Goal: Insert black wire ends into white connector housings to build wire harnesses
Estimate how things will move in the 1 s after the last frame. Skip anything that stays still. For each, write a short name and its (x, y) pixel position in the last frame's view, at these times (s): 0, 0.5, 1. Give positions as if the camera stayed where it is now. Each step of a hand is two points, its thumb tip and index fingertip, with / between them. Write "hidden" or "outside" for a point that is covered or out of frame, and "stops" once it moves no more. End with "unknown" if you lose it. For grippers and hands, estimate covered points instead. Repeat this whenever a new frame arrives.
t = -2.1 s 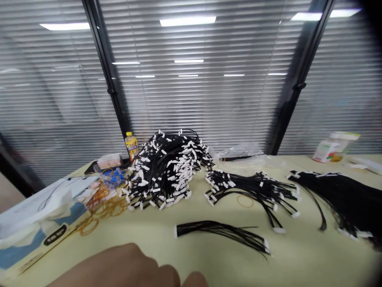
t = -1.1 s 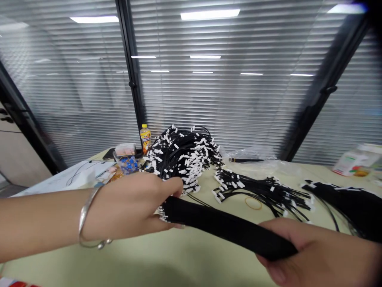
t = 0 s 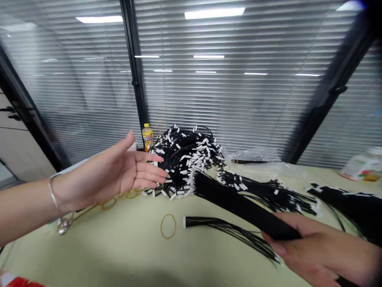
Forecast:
thick bundle of black wires: (266, 222) (273, 234) (246, 202)
left hand: (139, 133)/(162, 160) (211, 199)/(212, 199) (276, 261)/(253, 234)
right hand: (270, 245)/(275, 245) (218, 228)/(237, 227) (269, 223)/(268, 213)

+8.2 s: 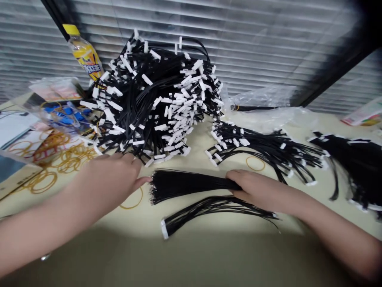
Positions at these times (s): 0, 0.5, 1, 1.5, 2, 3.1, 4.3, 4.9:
thick bundle of black wires: (212, 183) (209, 182) (208, 183) (205, 179) (202, 178) (200, 180) (196, 179) (200, 178)
right hand: (234, 190)/(233, 190) (231, 190)/(236, 193) (235, 191)/(236, 194) (232, 186)/(231, 169) (220, 183)/(211, 166) (218, 187)/(219, 176) (217, 191)/(212, 169) (214, 211)/(204, 175)

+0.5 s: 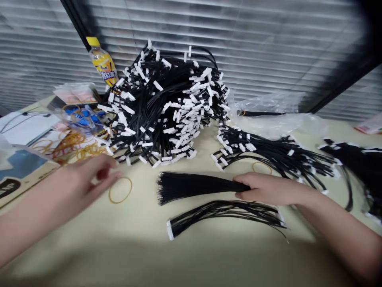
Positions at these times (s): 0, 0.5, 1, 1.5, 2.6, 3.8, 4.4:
thick bundle of black wires: (215, 185) (214, 186) (210, 182) (208, 181) (205, 183) (202, 181) (205, 181)
right hand: (237, 194)/(241, 198) (241, 195)/(242, 199) (238, 190)/(237, 173) (226, 187)/(217, 170) (224, 190)/(225, 179) (223, 195)/(218, 172) (219, 214)/(209, 178)

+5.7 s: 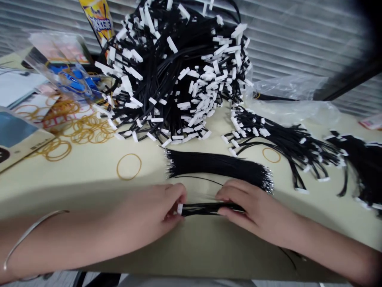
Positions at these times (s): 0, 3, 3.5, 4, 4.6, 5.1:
black wire harness with white connector: (230, 210) hidden (224, 252) (231, 221) (231, 212) (230, 213)
single black wire: (214, 181) (214, 181) (214, 181) (217, 176) (238, 190) (241, 191)
right hand: (221, 207)/(218, 201) (281, 233)/(276, 225) (217, 196)/(210, 191) (210, 178)/(210, 181) (213, 194)/(216, 201) (205, 196)/(208, 204)

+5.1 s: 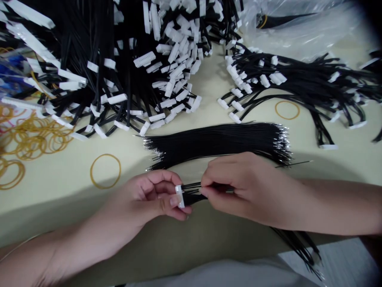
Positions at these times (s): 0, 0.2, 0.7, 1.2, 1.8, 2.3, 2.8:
black wire harness with white connector: (242, 203) (245, 205) (236, 201) (227, 205) (237, 199) (238, 200) (244, 202)
single black wire: hidden hidden hidden (200, 143) (233, 173) (241, 172) hidden
left hand: (186, 198)/(182, 190) (188, 199)/(183, 191) (186, 204)/(180, 198) (182, 206)/(178, 198) (178, 188)/(175, 183) (179, 190)/(175, 185) (181, 194)/(174, 191)
right hand: (206, 190)/(211, 199) (202, 193)/(207, 202) (171, 153)/(171, 151) (149, 154)/(154, 158) (197, 170)/(191, 168) (193, 177)/(198, 174) (189, 200)/(190, 178)

